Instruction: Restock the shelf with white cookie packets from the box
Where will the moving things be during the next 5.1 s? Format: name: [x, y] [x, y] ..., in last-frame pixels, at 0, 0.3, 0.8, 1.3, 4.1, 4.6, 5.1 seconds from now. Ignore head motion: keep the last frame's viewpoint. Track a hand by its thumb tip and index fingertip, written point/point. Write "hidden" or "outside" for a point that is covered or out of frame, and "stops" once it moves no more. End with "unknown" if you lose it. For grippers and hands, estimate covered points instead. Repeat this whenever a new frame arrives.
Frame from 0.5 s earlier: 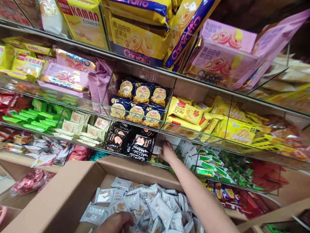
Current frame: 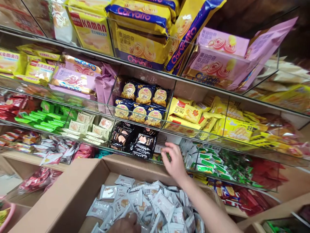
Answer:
white cookie packet: hidden hidden [147, 208] [144, 208] [161, 151] stops
right hand: [164, 155]/[161, 153] outside/[142, 227] [152, 210]/[154, 203] [153, 222]/[148, 218] unknown

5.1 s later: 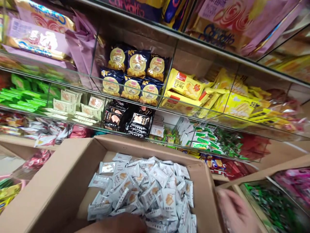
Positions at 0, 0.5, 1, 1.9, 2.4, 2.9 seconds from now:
white cookie packet: hidden [157, 173] [143, 180] [154, 132] stops
left hand: outside [139, 186]/[139, 178] [141, 182]/[140, 168] unknown
right hand: [201, 184]/[200, 183] [164, 177]/[162, 176] [151, 180]/[152, 167] [157, 135]/[159, 132] [154, 136]/[159, 131] [156, 150]/[156, 153]

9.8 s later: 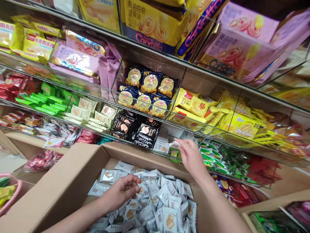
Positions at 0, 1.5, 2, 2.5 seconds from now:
white cookie packet: [174, 145] [160, 146] stops
left hand: [142, 186]/[140, 185] [134, 204]/[136, 202] unknown
right hand: [179, 149]/[174, 143] [161, 145]/[162, 139] [146, 194]/[143, 192] [139, 211]/[138, 202]

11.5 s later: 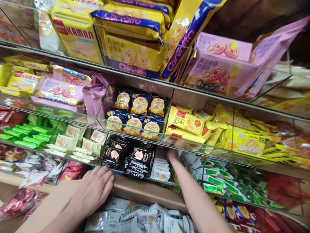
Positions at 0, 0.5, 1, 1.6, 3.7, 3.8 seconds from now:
left hand: [115, 178]/[112, 183] [116, 178]/[112, 183] [114, 178]/[110, 184] [116, 181]/[111, 186] [109, 179]/[109, 167] [110, 178]/[110, 167]
right hand: [165, 145]/[166, 142] [165, 146]/[166, 144] [168, 157]/[168, 155] outside/[172, 232] [164, 148]/[164, 148] [163, 149]/[163, 149]

